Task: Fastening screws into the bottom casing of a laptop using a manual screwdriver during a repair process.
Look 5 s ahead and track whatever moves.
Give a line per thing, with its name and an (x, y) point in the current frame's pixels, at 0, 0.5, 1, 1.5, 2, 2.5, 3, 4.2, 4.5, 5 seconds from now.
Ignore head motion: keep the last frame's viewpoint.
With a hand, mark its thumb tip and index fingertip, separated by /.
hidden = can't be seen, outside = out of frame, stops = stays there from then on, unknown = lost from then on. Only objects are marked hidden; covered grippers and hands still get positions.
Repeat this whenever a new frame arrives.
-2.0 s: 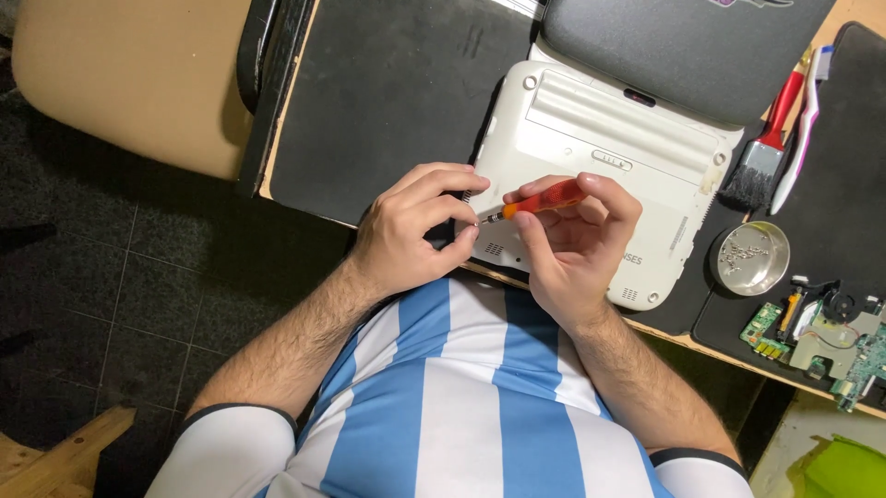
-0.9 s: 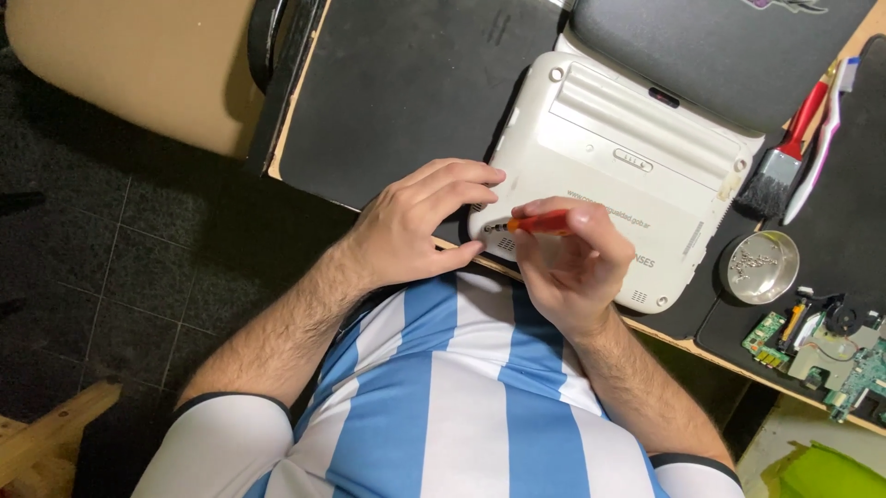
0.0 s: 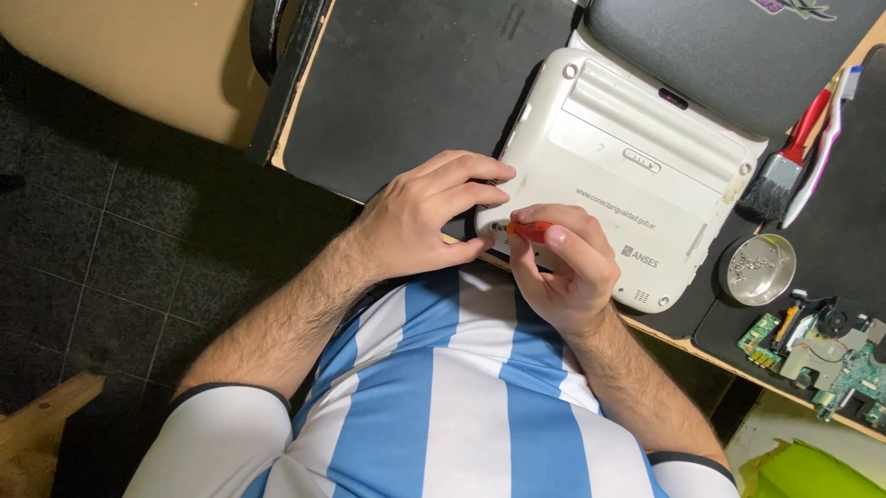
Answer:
red and orange screwdriver: (533, 231) (534, 229) (529, 229) (514, 228) (508, 226) (513, 236) stops
left hand: (489, 234)/(506, 201) (490, 234)/(507, 201) (491, 233)/(508, 200) (490, 204)/(497, 188) outside/(627, 452) outside/(620, 470) (499, 256)/(532, 180) (501, 248)/(532, 176) stops
right hand: (511, 232)/(548, 229) (514, 232)/(555, 227) (511, 231)/(545, 226) (505, 229)/(519, 221) (501, 228)/(521, 226) (510, 243)/(522, 241) (503, 232)/(529, 230) (502, 230)/(515, 231) (500, 229)/(512, 228) (499, 234)/(523, 233)

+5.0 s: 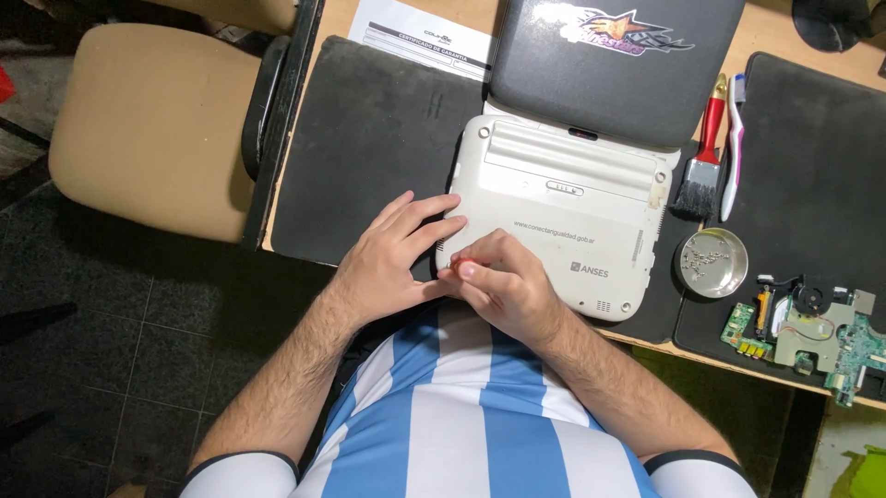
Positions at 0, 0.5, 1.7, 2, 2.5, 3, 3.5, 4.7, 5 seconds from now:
red and orange screwdriver: (460, 264) (454, 262) (460, 265) (462, 265) (466, 268) (459, 267) (455, 261) (787, 287) (781, 282)
left hand: (463, 284)/(470, 220) (459, 285)/(469, 221) (462, 283)/(469, 221) (462, 282)/(468, 221) (462, 282)/(467, 221) (461, 284)/(467, 221) (466, 285)/(467, 222) (530, 287)/(546, 202) (534, 288)/(543, 206)
right hand: (449, 270)/(458, 264) (443, 274)/(449, 265) (447, 272)/(459, 266) (450, 270)/(458, 267) (448, 272)/(464, 270) (446, 273)/(456, 266) (443, 273)/(450, 258) (754, 281)/(832, 300) (749, 279)/(823, 293)

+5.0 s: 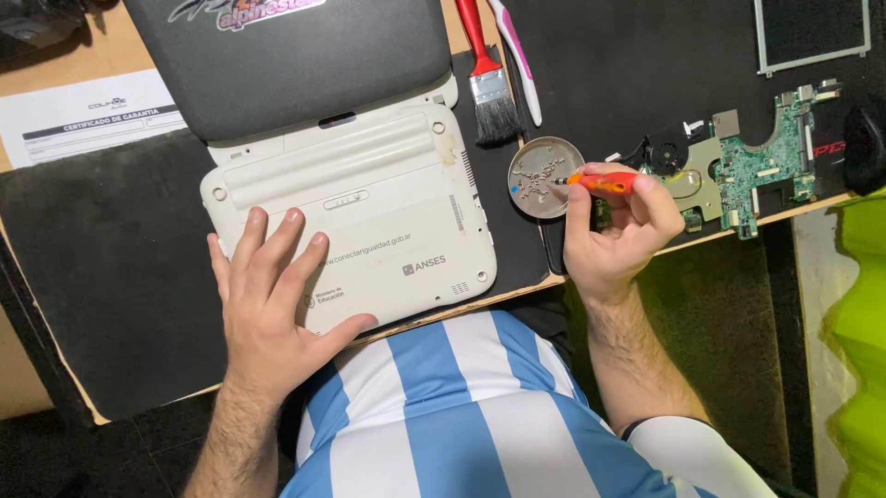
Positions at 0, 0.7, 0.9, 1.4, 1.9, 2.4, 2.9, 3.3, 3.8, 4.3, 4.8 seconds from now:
red and orange screwdriver: (602, 181) (594, 180) (601, 179) (603, 178) (420, 185) (409, 192) (417, 194) (413, 204) (416, 201) (434, 213) (525, 203)
tiny silver screw: hidden hidden hidden hidden (359, 253) (350, 261) (352, 260) (350, 263) (353, 259) (378, 276) (475, 265)
left hand: (374, 316)/(322, 238) (360, 303)/(317, 241) (360, 301)/(317, 239) (351, 300)/(315, 250) (351, 280)/(317, 256) (357, 262)/(340, 256) (350, 260)/(349, 262) (348, 261)/(351, 262) (372, 276)/(342, 237) (210, 308)/(242, 250) (294, 295)/(290, 263)
right hand: (580, 185)/(636, 182) (571, 183)/(625, 180) (580, 183)/(638, 180) (570, 179)/(652, 173) (406, 201)/(453, 143) (393, 210)/(440, 153) (397, 219)/(460, 147) (392, 230)/(460, 154) (396, 227)/(465, 155) (417, 233)/(464, 171) (508, 224)/(570, 151)

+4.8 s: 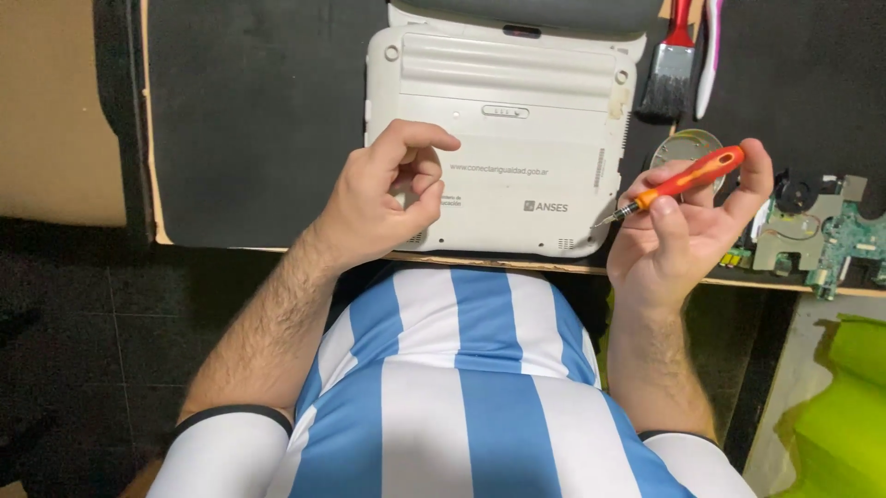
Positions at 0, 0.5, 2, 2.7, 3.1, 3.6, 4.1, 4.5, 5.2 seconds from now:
red and orange screwdriver: (682, 181) (663, 235) (584, 251) (590, 246) (595, 247) (593, 250) (592, 256) stops
tiny silver screw: (595, 225) (581, 246) hidden hidden hidden hidden hidden hidden hidden
left hand: (427, 185)/(451, 147) (512, 246)/(501, 161) (516, 256)/(533, 186) stops
right hand: (664, 194)/(750, 147) (622, 240)/(723, 225) (566, 248)/(622, 261) (569, 243)/(634, 255) (572, 243)/(638, 257) (569, 246)/(633, 262) (568, 251)/(628, 274) stops

